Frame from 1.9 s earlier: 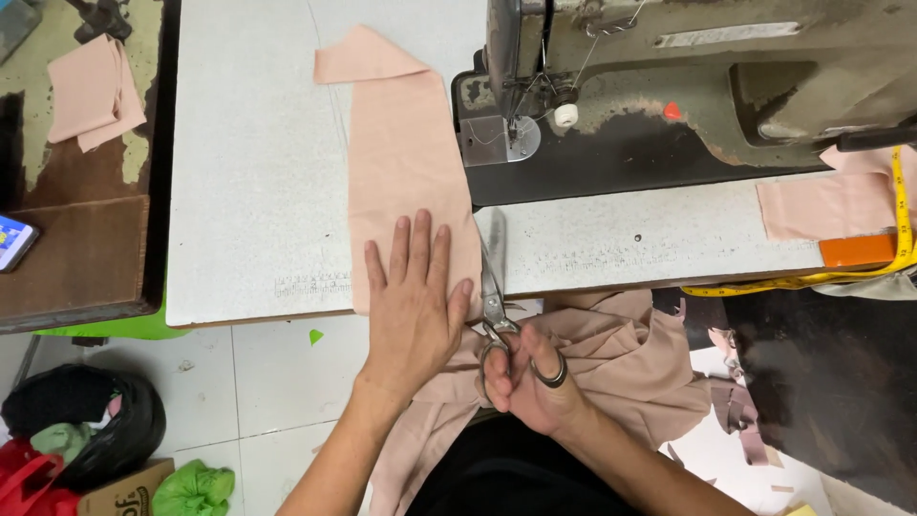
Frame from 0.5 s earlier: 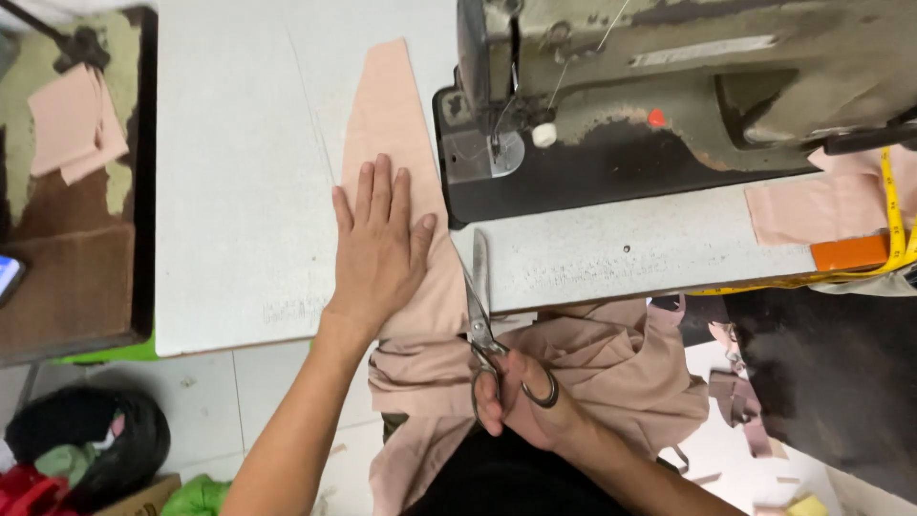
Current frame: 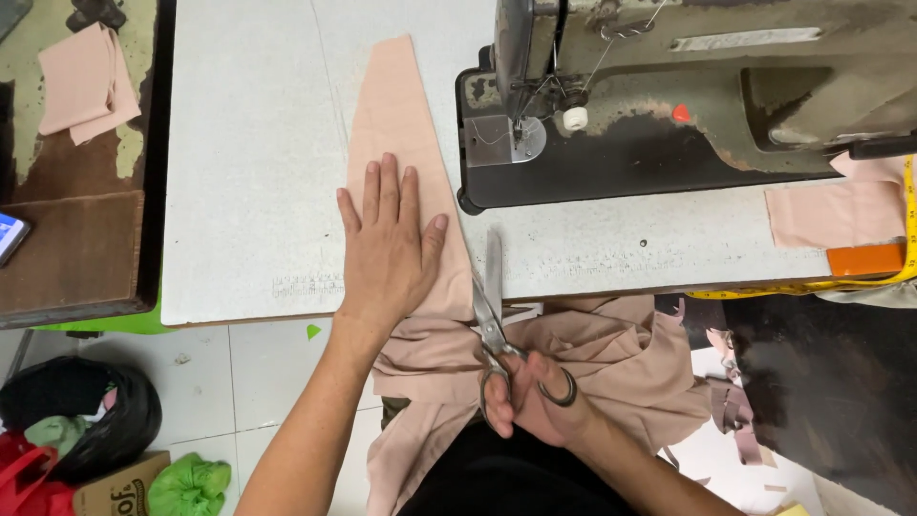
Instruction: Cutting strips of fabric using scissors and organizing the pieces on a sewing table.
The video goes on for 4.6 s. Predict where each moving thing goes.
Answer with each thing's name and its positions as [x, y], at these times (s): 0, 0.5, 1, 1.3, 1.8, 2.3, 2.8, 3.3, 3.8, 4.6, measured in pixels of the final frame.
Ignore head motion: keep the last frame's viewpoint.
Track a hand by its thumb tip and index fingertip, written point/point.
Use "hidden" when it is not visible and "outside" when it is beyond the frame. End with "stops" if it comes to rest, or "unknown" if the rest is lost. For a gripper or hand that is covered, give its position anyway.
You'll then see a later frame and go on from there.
large metal scissors: [491, 331] [485, 321] [485, 308] [483, 309] [487, 312] [494, 303] [510, 279] [638, 180] stops
long tapered pink fabric piece: [408, 215] [413, 228] [421, 249] [428, 261] [441, 291] [459, 312] [472, 314] [420, 325] [226, 302] [410, 370]
left hand: [442, 217]/[410, 167] [449, 236]/[417, 183] [448, 239]/[422, 187] [448, 237]/[426, 189] [456, 255]/[434, 203] [461, 240]/[444, 195] [476, 265]/[459, 218] [383, 237]/[381, 233] outside/[21, 339] [420, 403]/[413, 394]
right hand: [536, 353]/[501, 395] [525, 342]/[495, 387] [526, 326]/[494, 373] [504, 332]/[508, 374] [505, 339]/[507, 378] [513, 325]/[512, 366] [523, 308]/[523, 349] [649, 242]/[665, 225] [445, 344]/[447, 340] [454, 395]/[448, 393]

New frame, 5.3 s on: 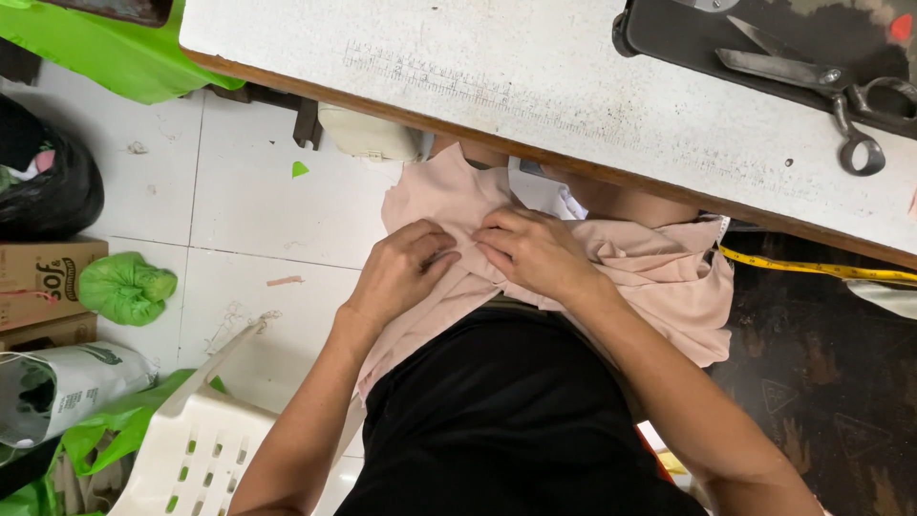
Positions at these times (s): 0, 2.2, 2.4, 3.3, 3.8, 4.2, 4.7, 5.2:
large metal scissors: [830, 79] [830, 79] [830, 79] [753, 232] [597, 292] [592, 293] stops
long tapered pink fabric piece: [456, 204] [547, 10] outside [591, 29] [591, 52] [586, 59] [597, 49] [601, 42]
left hand: [455, 253]/[456, 244] [508, 168]/[513, 167] [529, 178]/[525, 181] [581, 219]/[586, 198] [592, 232]/[595, 194] [584, 235]/[586, 194] [592, 242]/[589, 190] [588, 221]/[587, 180]

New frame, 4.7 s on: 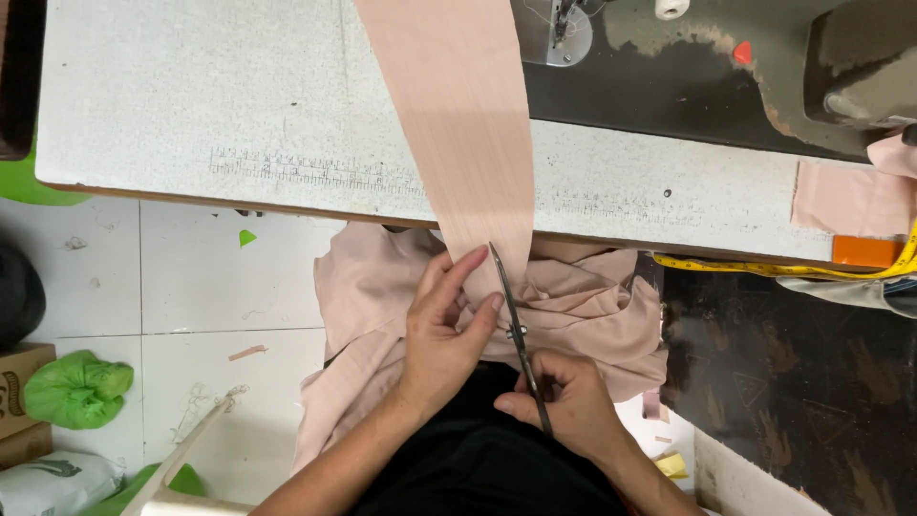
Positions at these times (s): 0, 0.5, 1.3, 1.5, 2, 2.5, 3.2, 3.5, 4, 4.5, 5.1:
large metal scissors: [517, 331] [515, 337] [510, 326] [510, 327] [512, 326] [508, 333] [508, 328] [506, 326] [502, 327] [496, 314] [487, 297]
long tapered pink fabric piece: [458, 115] [457, 111] [462, 118] [464, 121] [466, 125] [463, 129] [470, 139] [471, 149] [469, 156] [467, 157] [459, 146]
left hand: [496, 298]/[482, 249] [484, 280]/[475, 240] [487, 300]/[476, 250] [490, 310]/[478, 260] [490, 304]/[478, 254] [475, 278]/[467, 244] [478, 289]/[467, 250] [478, 293]/[466, 245] [467, 276]/[459, 243] [473, 293]/[452, 247] [468, 288]/[462, 292]
right hand: [497, 398]/[528, 400] [496, 396]/[532, 407] [492, 392]/[522, 397] [492, 393]/[526, 398] [492, 393]/[523, 398] [491, 394]/[533, 409] [492, 392]/[538, 415] [488, 393]/[518, 398] [485, 391]/[527, 408] [479, 382]/[517, 394] [467, 367]/[504, 382]

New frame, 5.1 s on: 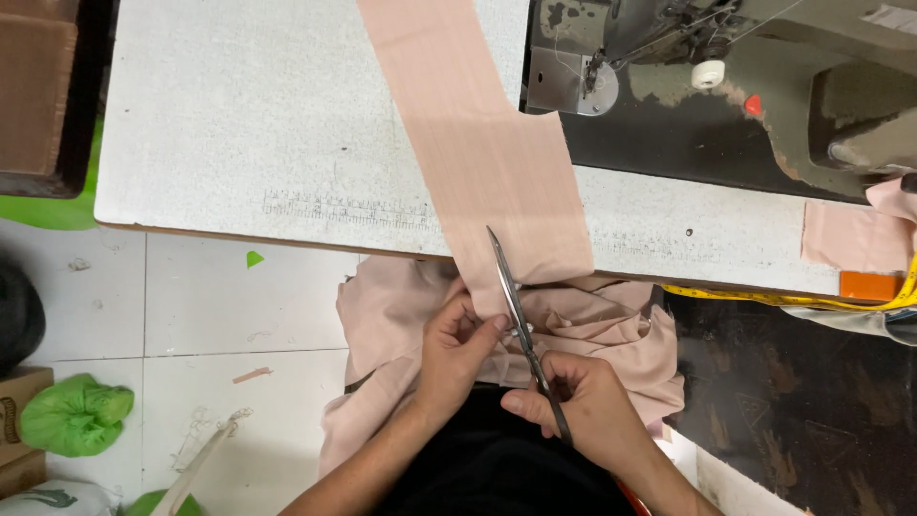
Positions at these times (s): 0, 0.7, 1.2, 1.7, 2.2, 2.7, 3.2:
large metal scissors: [521, 328] [518, 304] [514, 277] [503, 245] [488, 203] [472, 157] [458, 112]
left hand: [505, 320]/[499, 324] [523, 334]/[530, 310] [526, 345]/[525, 348] [537, 345]/[542, 358] [538, 351]/[543, 333] [535, 357]/[549, 336] [532, 358]/[542, 342]
right hand: [505, 397]/[540, 411] [500, 364]/[542, 391] [494, 339]/[543, 365] [481, 303]/[540, 334] [464, 249]/[519, 286] [451, 206]/[506, 247] [430, 150]/[491, 188]

